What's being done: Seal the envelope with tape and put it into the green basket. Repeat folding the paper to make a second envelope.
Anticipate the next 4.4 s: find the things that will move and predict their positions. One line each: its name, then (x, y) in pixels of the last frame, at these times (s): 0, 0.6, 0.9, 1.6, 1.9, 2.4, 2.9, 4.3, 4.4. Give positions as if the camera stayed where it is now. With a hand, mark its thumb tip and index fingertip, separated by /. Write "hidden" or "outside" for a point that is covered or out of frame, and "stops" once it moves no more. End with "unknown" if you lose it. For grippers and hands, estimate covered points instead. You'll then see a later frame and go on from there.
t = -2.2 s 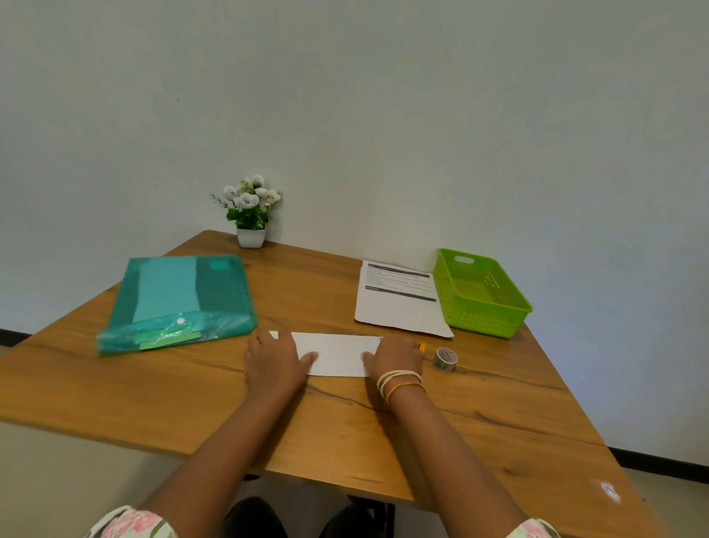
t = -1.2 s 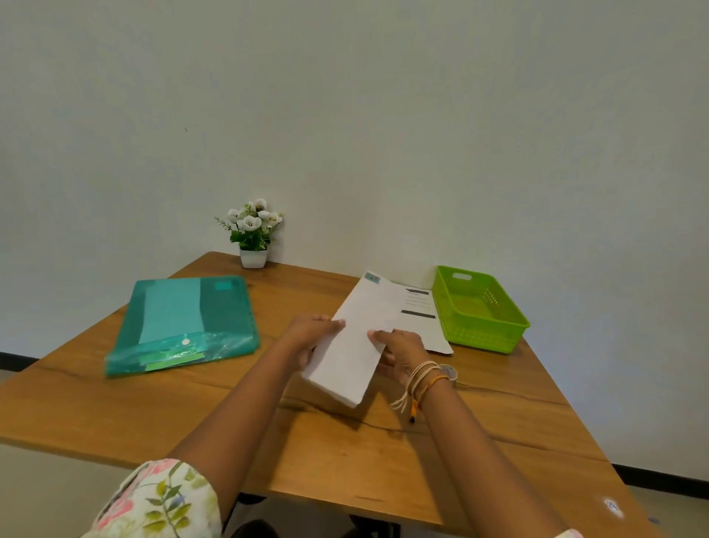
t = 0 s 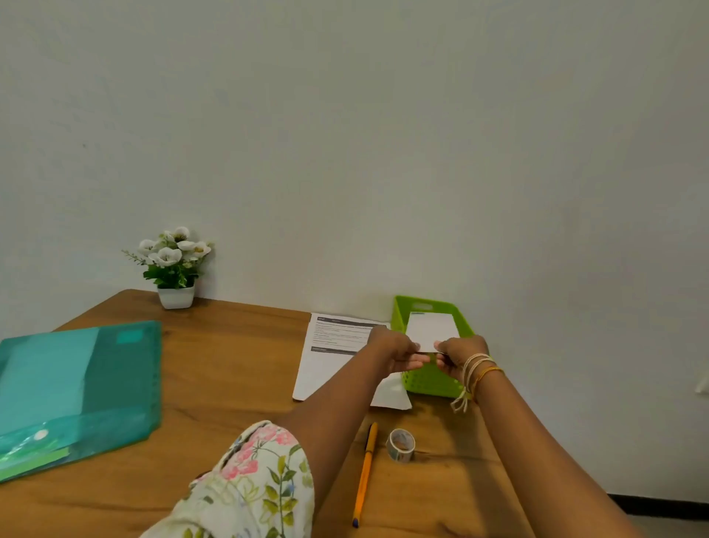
white envelope with green stamp: (432, 331) (425, 342) (433, 358) stops
printed paper sheet with thin dark bars: (341, 355) (341, 355) (341, 355) (343, 363) (332, 372) (252, 432) (250, 467) (237, 479) (236, 481)
left hand: (416, 352)/(408, 349) (419, 348)/(408, 338) (351, 369)/(351, 367) (257, 402)/(256, 384) (255, 397)/(255, 384) (189, 394)/(165, 368) (160, 434)/(157, 414) (139, 466)/(135, 443) (136, 460)/(137, 426)
right hand: (435, 350)/(442, 350) (432, 343)/(445, 350) (409, 353)/(430, 342) (329, 397)/(328, 401) (319, 399)/(318, 399) (323, 477)/(307, 485) (358, 495)/(339, 449) (225, 476)/(253, 439) (223, 478)/(252, 441)

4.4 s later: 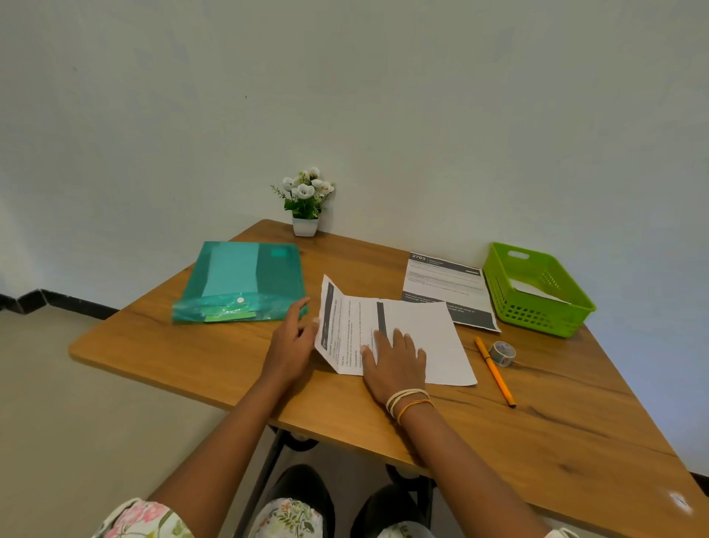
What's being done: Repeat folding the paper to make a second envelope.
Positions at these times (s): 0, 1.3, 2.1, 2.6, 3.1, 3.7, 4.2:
printed paper sheet with thin dark bars: (390, 336) (402, 333) (403, 336) (395, 330) (387, 327) (394, 350) (391, 349)
left hand: (316, 318)/(313, 299) (330, 318)/(338, 316) (382, 345)/(376, 330) (357, 324)/(356, 310) (366, 327)/(362, 306) (382, 354)/(381, 331) (364, 352)/(362, 324)
right hand: (364, 346)/(379, 329) (372, 341)/(371, 339) (409, 352)/(408, 336) (390, 338)/(394, 338) (403, 348)/(404, 322) (416, 344)/(424, 325) (417, 356)/(423, 333)

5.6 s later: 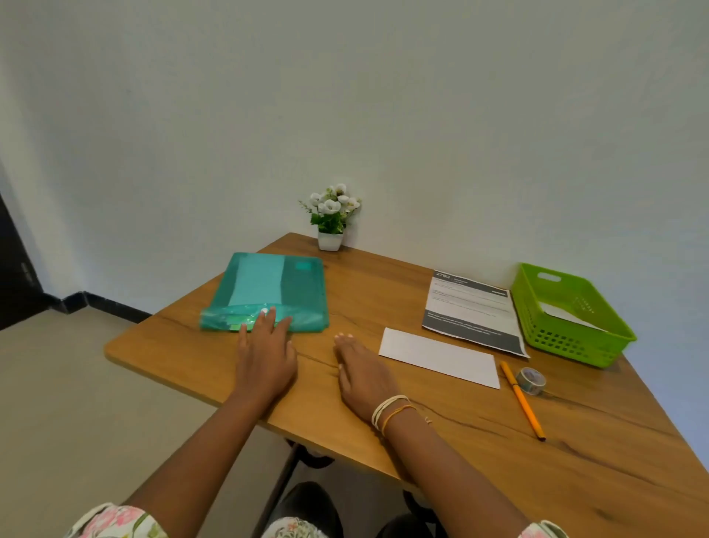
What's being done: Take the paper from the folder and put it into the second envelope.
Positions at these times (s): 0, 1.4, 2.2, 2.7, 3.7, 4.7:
white envelope with yellow flap strip: hidden (270, 297) (265, 290) (268, 293) (350, 284) (359, 306)
teal plastic folder: (269, 292) (286, 303) (287, 301) (289, 302) (290, 296) (258, 292)
left hand: (289, 342)/(285, 314) (271, 344)/(253, 316) (241, 321)/(243, 317) (246, 323)/(248, 318) (245, 321)/(259, 332) (277, 332)/(258, 317)
right hand: (341, 362)/(335, 332) (304, 367)/(299, 358) (276, 327)/(281, 324) (284, 326)/(284, 332) (393, 235)/(389, 233) (345, 347)/(340, 337)

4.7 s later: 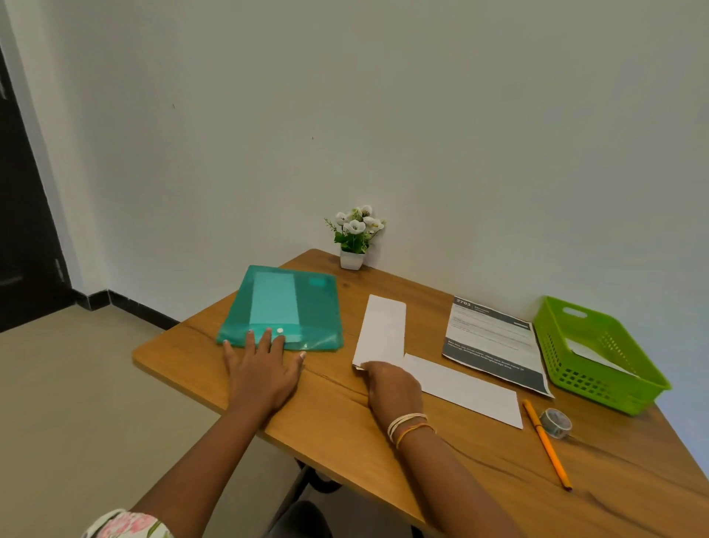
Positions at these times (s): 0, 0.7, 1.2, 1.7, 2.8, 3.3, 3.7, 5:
printed paper sheet with thin dark bars: (462, 389) (458, 396) (462, 412) (466, 410) (466, 410) (466, 410) (466, 410) (450, 412)
white envelope with yellow flap strip: (382, 331) (378, 331) (375, 329) (374, 327) (369, 342) stops
left hand: (301, 351)/(282, 333) (369, 362)/(376, 347) (374, 357)/(374, 352) (365, 343)/(367, 339) (362, 331)/(384, 344) (361, 329)/(385, 345) (364, 329)/(387, 344) (366, 319)/(388, 343)
right hand: (367, 371)/(362, 361) (430, 375)/(436, 367) (419, 366)/(427, 356) (382, 365)/(380, 362) (372, 370)/(372, 357) (373, 370)/(374, 361) (376, 361)/(376, 354) (427, 399)/(463, 383)

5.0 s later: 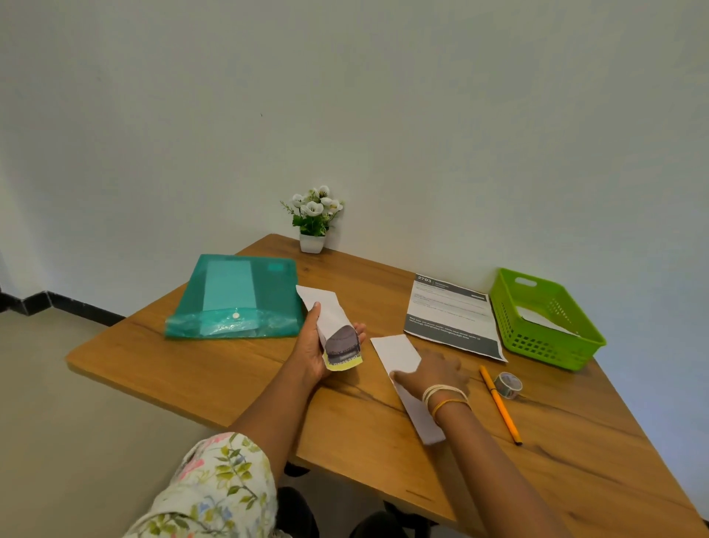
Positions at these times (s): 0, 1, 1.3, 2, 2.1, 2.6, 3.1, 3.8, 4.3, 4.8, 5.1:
printed paper sheet with thin dark bars: (410, 384) (385, 377) (381, 374) (374, 372) (368, 374) (358, 360) (350, 359) (346, 332) (340, 328) hidden hidden
white envelope with yellow flap strip: (330, 322) (328, 312) (329, 311) (330, 310) (327, 310) (332, 309) (333, 308) (337, 309) (332, 307) (349, 316) (366, 328)
left hand: (326, 301)/(350, 323) (318, 295)/(345, 308) (317, 294)/(342, 308) (316, 294)/(347, 308) (316, 294)/(351, 309) (321, 296)/(356, 312) (327, 298)/(359, 312) (329, 298)/(358, 316) (327, 299)/(354, 316) (364, 328)/(363, 328) (390, 342)/(365, 338)
right hand: (390, 374)/(424, 356) (375, 385)/(376, 384) (369, 384)/(370, 386) (361, 381)/(363, 384) (354, 379)/(356, 380) (347, 362)/(347, 334) (343, 348)/(346, 325) (350, 344)/(363, 334) (344, 338)/(354, 335) (384, 342)/(383, 342) (399, 357)/(402, 352)

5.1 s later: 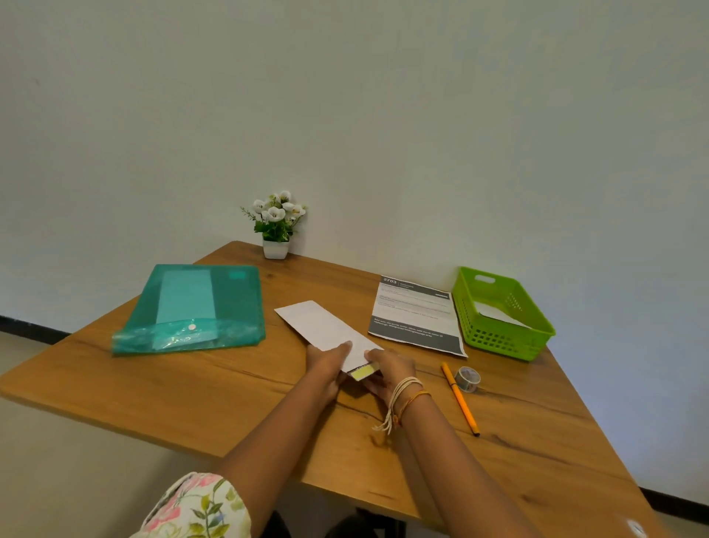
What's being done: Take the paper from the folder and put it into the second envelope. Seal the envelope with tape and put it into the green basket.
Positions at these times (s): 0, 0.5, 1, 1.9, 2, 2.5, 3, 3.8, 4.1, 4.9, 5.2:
white envelope with yellow flap strip: (328, 333) (338, 356) (333, 369) (336, 369) (336, 369) (321, 359) (343, 269) (362, 370) (371, 373) (361, 372) (361, 372)
small tape roll: (468, 379) (468, 379) (468, 379) (468, 379) (468, 379) (468, 379) (468, 379) (468, 379) (465, 373) (375, 350) (376, 355)
left hand: (352, 346)/(329, 343) (365, 371)/(359, 346) (375, 379)/(380, 359) (375, 380)/(379, 362) (375, 378)/(379, 360) (382, 370)/(379, 323) (332, 258)/(334, 260) (297, 350)/(283, 362) (329, 352)/(299, 345) (369, 358)/(369, 350) (370, 359)/(373, 349)
right hand: (361, 359)/(365, 355) (391, 372)/(406, 365) (386, 370)/(400, 349) (408, 374)/(410, 375) (405, 374)/(414, 371) (379, 360)/(382, 353) (352, 342)/(369, 312) (426, 376)/(432, 375) (471, 377)/(465, 370) (380, 365)/(378, 354) (379, 365)/(382, 343)

